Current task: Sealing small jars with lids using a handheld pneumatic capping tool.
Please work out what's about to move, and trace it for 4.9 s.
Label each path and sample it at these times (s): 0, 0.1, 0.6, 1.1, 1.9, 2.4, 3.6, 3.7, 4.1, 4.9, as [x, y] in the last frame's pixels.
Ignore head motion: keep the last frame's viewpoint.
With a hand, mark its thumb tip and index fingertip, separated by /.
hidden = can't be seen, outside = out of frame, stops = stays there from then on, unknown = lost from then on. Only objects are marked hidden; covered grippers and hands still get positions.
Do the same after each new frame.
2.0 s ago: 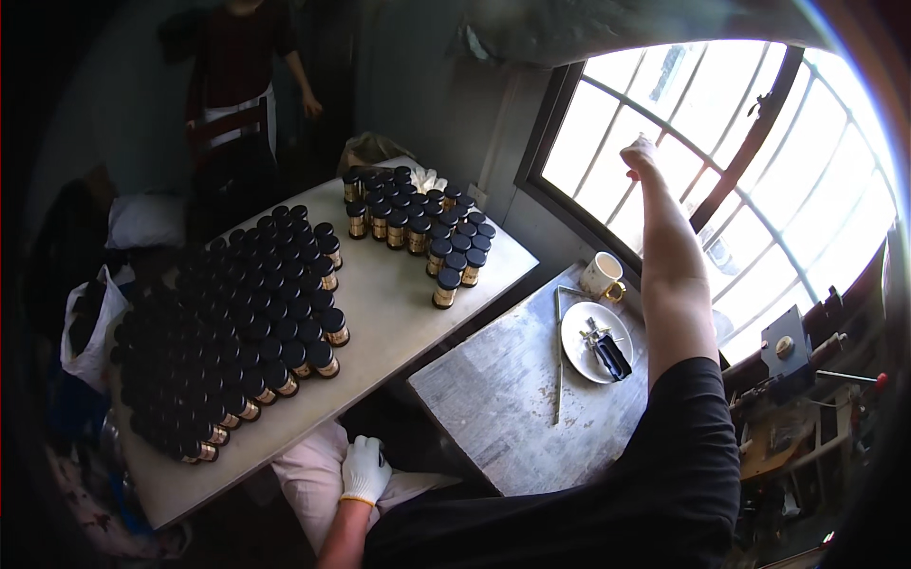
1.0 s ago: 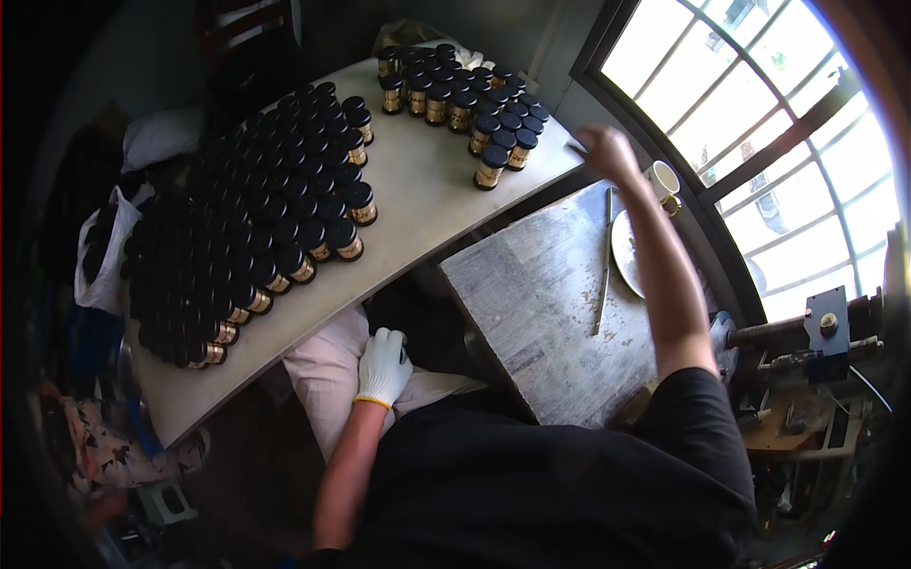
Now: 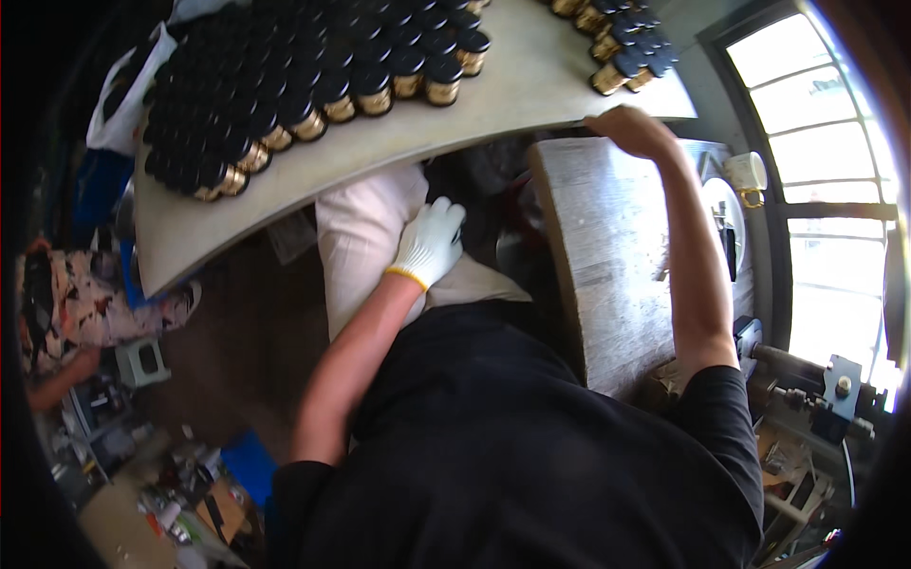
blue pneumatic capping tool: hidden hidden [458, 238] [501, 198] [660, 144] [649, 139] stops
gold-labeled jar with black lid: [613, 74] [613, 74] [613, 74] [613, 74] [611, 75] [599, 131] [593, 127] [591, 128] [597, 127] [494, 26]
left hand: [453, 229]/[458, 223] [455, 231]/[457, 221] [438, 233]/[442, 222] [444, 273]/[414, 260] [623, 94]/[602, 69] [602, 159]/[585, 142] [591, 148]/[582, 119] [588, 147]/[581, 118] [592, 144]/[588, 120] outside
right hand: [587, 123]/[597, 133] [564, 140]/[565, 137] [461, 234]/[477, 238] [559, 168]/[507, 142] [702, 137]/[685, 114] [693, 137]/[677, 123] [690, 134]/[676, 122] [690, 133]/[678, 124] [689, 136]/[675, 125] [684, 131]/[669, 120]

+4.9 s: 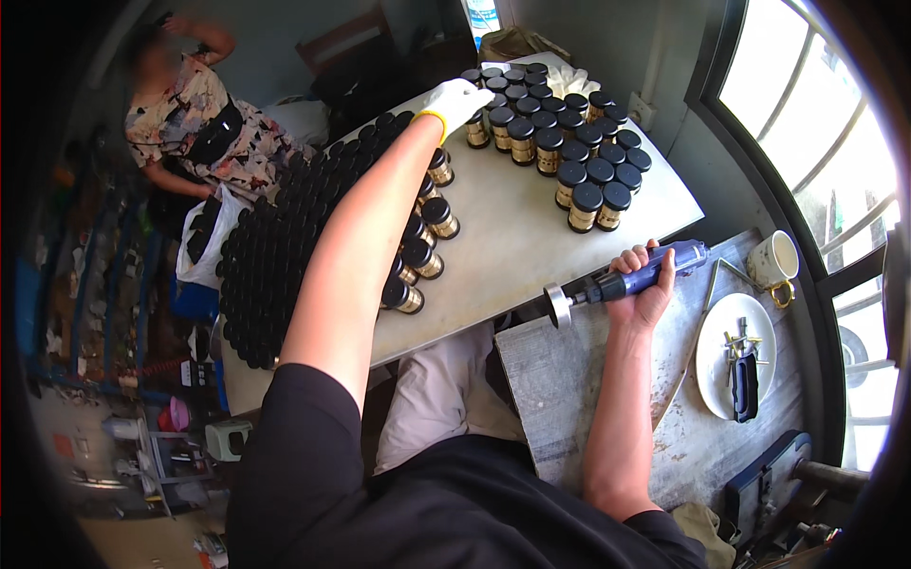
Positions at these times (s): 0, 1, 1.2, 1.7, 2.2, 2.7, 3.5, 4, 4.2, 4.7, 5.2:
gold-labeled jar with black lid: hidden [514, 206] [503, 249] [537, 319] [532, 321] [521, 318] [515, 311] [461, 255] [444, 238] stops
gold-labeled jar with black lid: hidden hidden [519, 205] [519, 205] [519, 205] [519, 205] [519, 205] [519, 205] [523, 197] [534, 206] [528, 294]
left hand: [491, 98]/[479, 99] [523, 202]/[501, 189] [529, 251]/[512, 233] [561, 335]/[539, 316] [559, 339]/[538, 317] [538, 329]/[531, 296] [537, 303]/[532, 285] [512, 224]/[505, 207] [542, 211]/[501, 163] [554, 214]/[529, 199] [543, 321]/[531, 300]

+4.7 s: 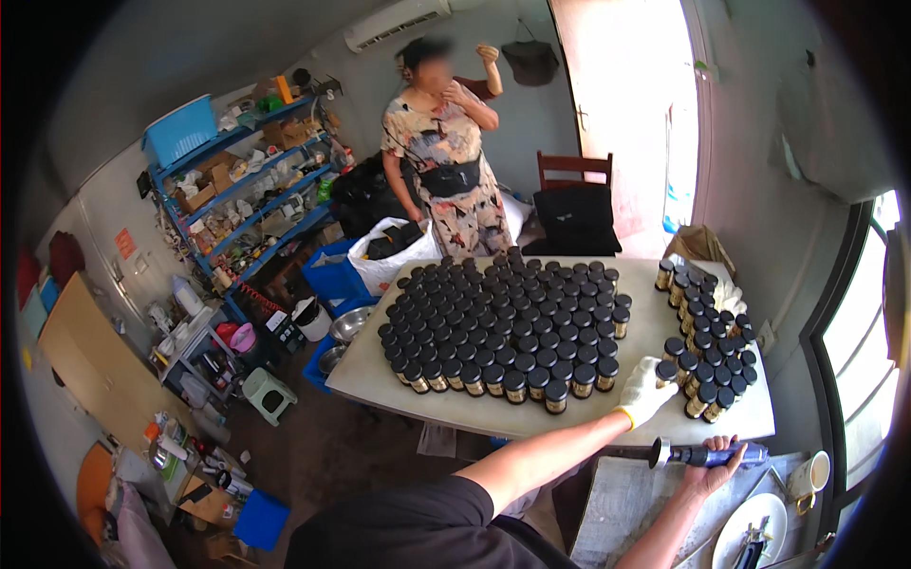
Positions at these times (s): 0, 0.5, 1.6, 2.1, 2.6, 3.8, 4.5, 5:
gold-labeled jar with black lid: [665, 374] [637, 428] [634, 438] [627, 437] [625, 435] [577, 390] stops
gold-labeled jar with black lid: [673, 350] [673, 350] [673, 350] [673, 350] [673, 350] [673, 346] [628, 442] [634, 448]
left hand: [674, 386]/[663, 368] [638, 451]/[634, 435] [632, 460]/[637, 432] [629, 453]/[633, 430] [631, 451]/[636, 428] [682, 367]/[673, 333] [628, 460]/[625, 443] [635, 465]/[626, 445]

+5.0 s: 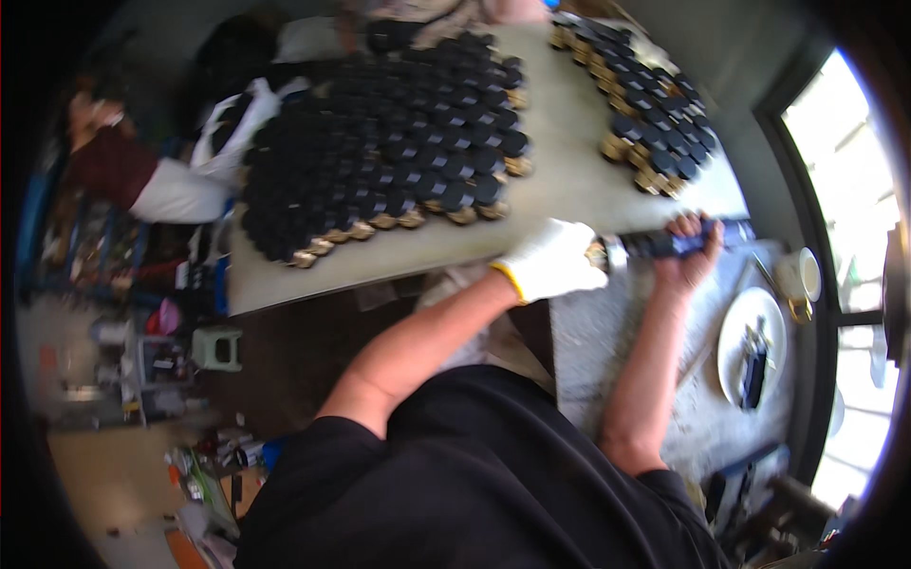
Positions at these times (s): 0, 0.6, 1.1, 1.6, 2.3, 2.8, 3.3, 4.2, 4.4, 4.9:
gold-labeled jar with black lid: [591, 253] [576, 238] [584, 247] [555, 218] [516, 183] stops
gold-labeled jar with black lid: [621, 138] [621, 138] [621, 138] [621, 138] [613, 155] [600, 257] [628, 267] [605, 245] [607, 240] hidden
left hand: [599, 277]/[580, 250] [584, 254]/[582, 226] [596, 262]/[593, 231] [557, 211]/[559, 205] [619, 174]/[605, 167] [600, 282]/[582, 258] [595, 276]/[588, 261] [592, 262]/[593, 231] [599, 252]/[602, 228] [555, 119]/[547, 112]

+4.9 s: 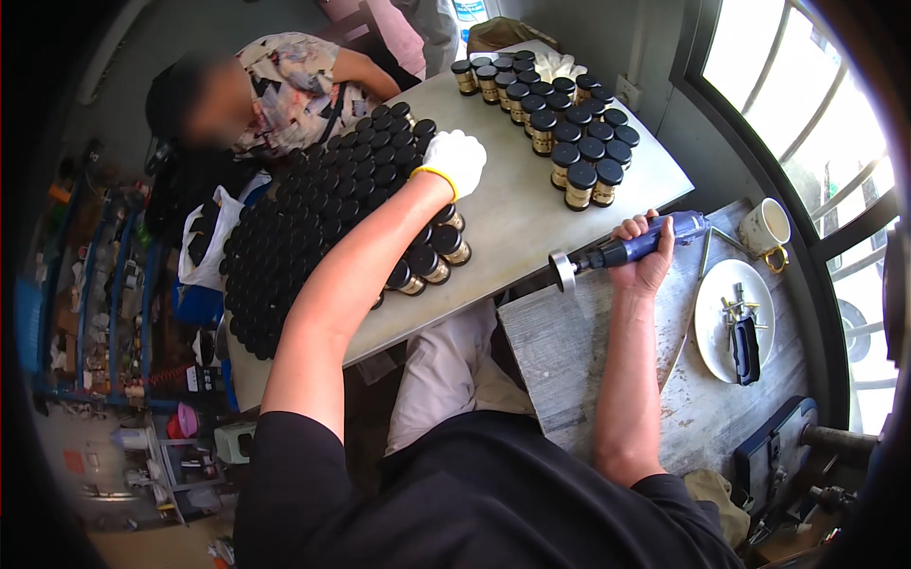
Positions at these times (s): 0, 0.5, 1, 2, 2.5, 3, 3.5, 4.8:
gold-labeled jar with black lid: hidden hidden [520, 172] [539, 287] [521, 278] [524, 286] [528, 279] [456, 192]
gold-labeled jar with black lid: hidden hidden hidden [544, 185] [544, 185] [544, 185] [544, 185] [535, 272]
left hand: [479, 167]/[471, 163] [539, 95]/[542, 100] [541, 142]/[540, 149] [555, 307]/[531, 286] [545, 300]/[530, 275] [543, 299]/[535, 269] [548, 283]/[542, 256] [546, 297]/[525, 276]

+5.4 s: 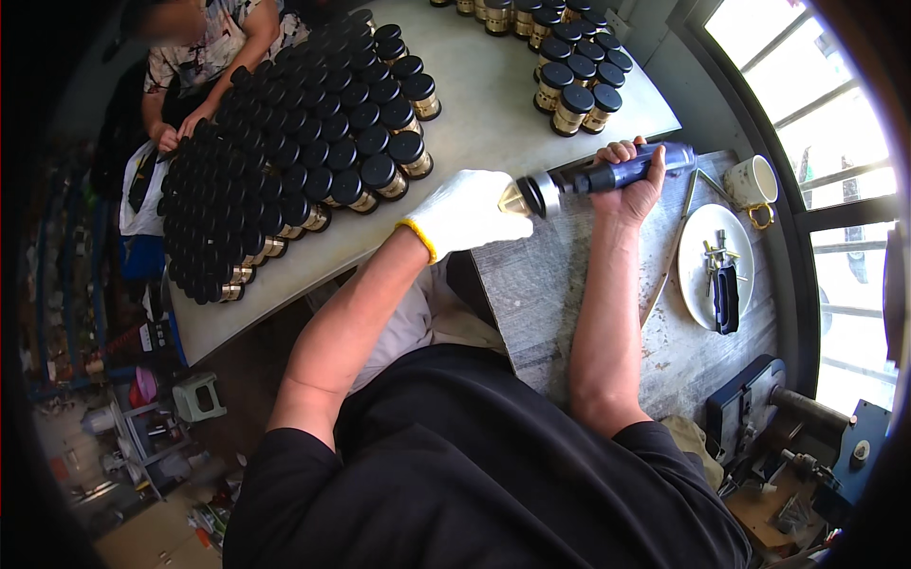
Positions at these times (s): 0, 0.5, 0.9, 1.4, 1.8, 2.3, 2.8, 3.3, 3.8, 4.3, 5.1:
gold-labeled jar with black lid: [518, 196] [517, 202] [519, 205] [482, 194] [502, 202] [510, 199] [469, 157] [432, 123] stops
gold-labeled jar with black lid: [572, 110] [572, 110] [572, 110] [572, 110] [572, 110] [572, 110] [572, 110] [572, 106] [539, 129] [521, 203] [487, 192]
gold-labeled jar with black lid: [552, 85] [552, 85] [552, 85] [552, 85] [552, 85] [552, 85] [552, 85] [560, 79] [544, 97] stops
left hand: [525, 227]/[501, 207] [530, 233]/[502, 211] [531, 233]/[505, 211] [509, 210]/[496, 178] [521, 215]/[507, 183] [524, 212]/[515, 183] [469, 131]/[472, 116] [588, 125]/[544, 49] [553, 147]/[528, 122] [531, 226]/[516, 206] [511, 214]/[501, 183]

